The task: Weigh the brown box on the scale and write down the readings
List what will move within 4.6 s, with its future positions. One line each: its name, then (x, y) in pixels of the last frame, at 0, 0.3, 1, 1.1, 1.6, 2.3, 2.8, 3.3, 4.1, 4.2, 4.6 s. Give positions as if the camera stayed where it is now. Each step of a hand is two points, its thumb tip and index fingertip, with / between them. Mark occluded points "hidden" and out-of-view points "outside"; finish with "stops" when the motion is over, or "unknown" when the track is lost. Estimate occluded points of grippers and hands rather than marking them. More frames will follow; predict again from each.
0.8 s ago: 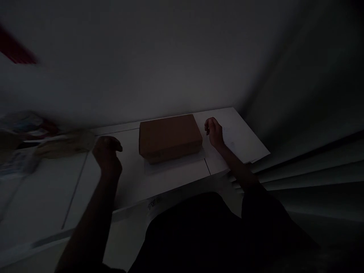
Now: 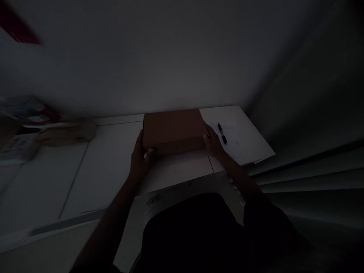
black pen: (222, 133) (222, 133) (222, 133) (222, 133) (222, 133) (222, 133) (222, 133) (222, 133) (222, 133) (223, 134) (232, 120)
brown cardboard box: (174, 132) (173, 132) (169, 133) (162, 130) (96, 143) (64, 172) (69, 171) (133, 145) stops
left hand: (153, 148)/(141, 130) (152, 148)/(141, 132) (143, 146)/(133, 130) (135, 146)/(125, 130) (66, 173)/(40, 156) (37, 205)/outside (44, 200)/(8, 195) unknown
right hand: (203, 135)/(200, 121) (203, 135)/(199, 123) (198, 132)/(195, 119) (194, 131)/(191, 116) (141, 139)/(139, 117) (112, 157)/(109, 138) (109, 158)/(110, 139) (160, 151)/(158, 154) (219, 131)/(221, 128) (220, 130)/(220, 127) (231, 116)/(230, 116)

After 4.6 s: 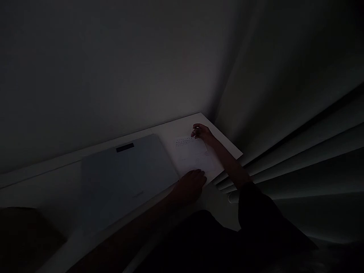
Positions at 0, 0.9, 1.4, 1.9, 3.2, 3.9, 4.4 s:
black pen: (196, 132) (199, 136) (198, 137) (198, 136) (199, 139) (194, 145) (188, 147)
right hand: (193, 130)/(193, 129) (189, 136)/(193, 140) (189, 136)/(193, 140) (189, 136)/(194, 141) (192, 133)/(192, 133) (192, 141)/(186, 140) (197, 137)/(191, 136)

